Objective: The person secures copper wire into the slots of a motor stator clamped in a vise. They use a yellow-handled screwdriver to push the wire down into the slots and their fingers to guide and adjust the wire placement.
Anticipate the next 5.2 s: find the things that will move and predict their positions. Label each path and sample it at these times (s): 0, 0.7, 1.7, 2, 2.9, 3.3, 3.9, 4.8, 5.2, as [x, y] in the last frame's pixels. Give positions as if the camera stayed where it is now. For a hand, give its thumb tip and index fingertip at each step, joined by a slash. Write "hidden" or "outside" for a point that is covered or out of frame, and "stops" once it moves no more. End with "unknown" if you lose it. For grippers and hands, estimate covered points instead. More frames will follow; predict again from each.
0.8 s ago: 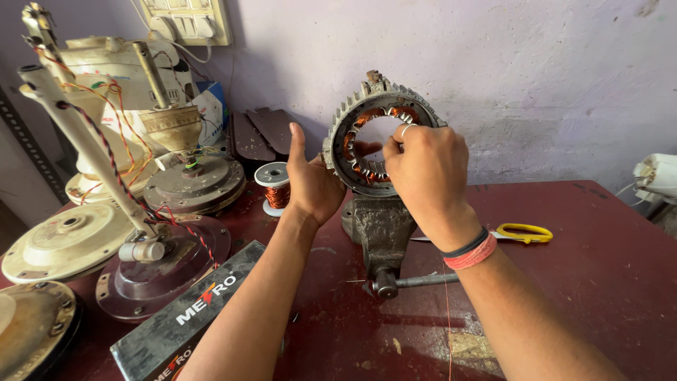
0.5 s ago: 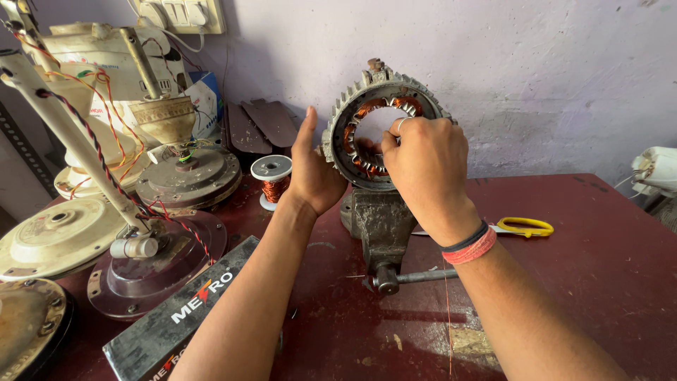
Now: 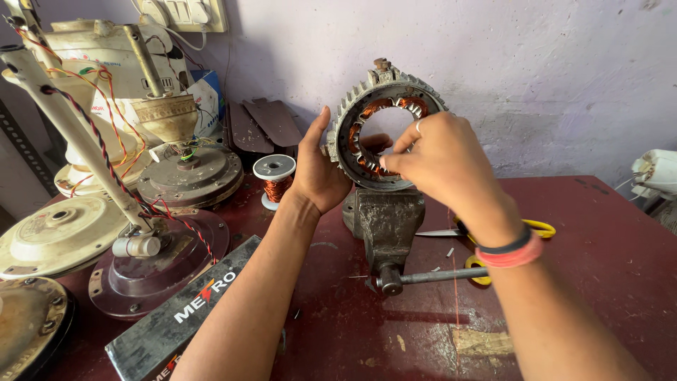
thin copper wire strand: [455, 284] [428, 269] [404, 265] [400, 269] [408, 293] [407, 298] [395, 304] [401, 303] [391, 307]
left hand: [320, 110]/[374, 122] [313, 117]/[371, 137] [311, 124]/[365, 134] [310, 125]/[363, 135] [307, 129]/[359, 141] [311, 135]/[348, 155] [324, 162]/[356, 123] [369, 171]/[350, 124] [369, 170]/[351, 123]
right hand: [389, 157]/[400, 149] [392, 159]/[393, 147] [388, 181]/[383, 179] [380, 181]/[382, 166] [369, 193]/[373, 191] [363, 214]/[366, 212] [350, 228]/[352, 226] [371, 207]/[372, 207] [379, 181]/[378, 152]

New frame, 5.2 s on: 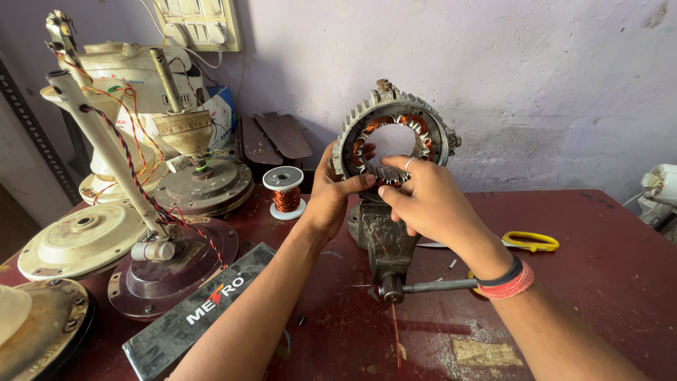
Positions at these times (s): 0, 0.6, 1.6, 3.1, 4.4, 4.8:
thin copper wire strand: [395, 315] [414, 315] [390, 323] [372, 323] stops
left hand: [372, 182]/[356, 138] [361, 172]/[366, 149] [370, 181]/[364, 150] [379, 182]/[359, 156] [389, 185]/[370, 155] [389, 186]/[376, 164]
right hand: [381, 192]/[382, 165] [381, 192]/[377, 171] [355, 254]/[366, 258] [467, 115]/[505, 83] [395, 189]/[398, 161] [429, 259]/[444, 250]

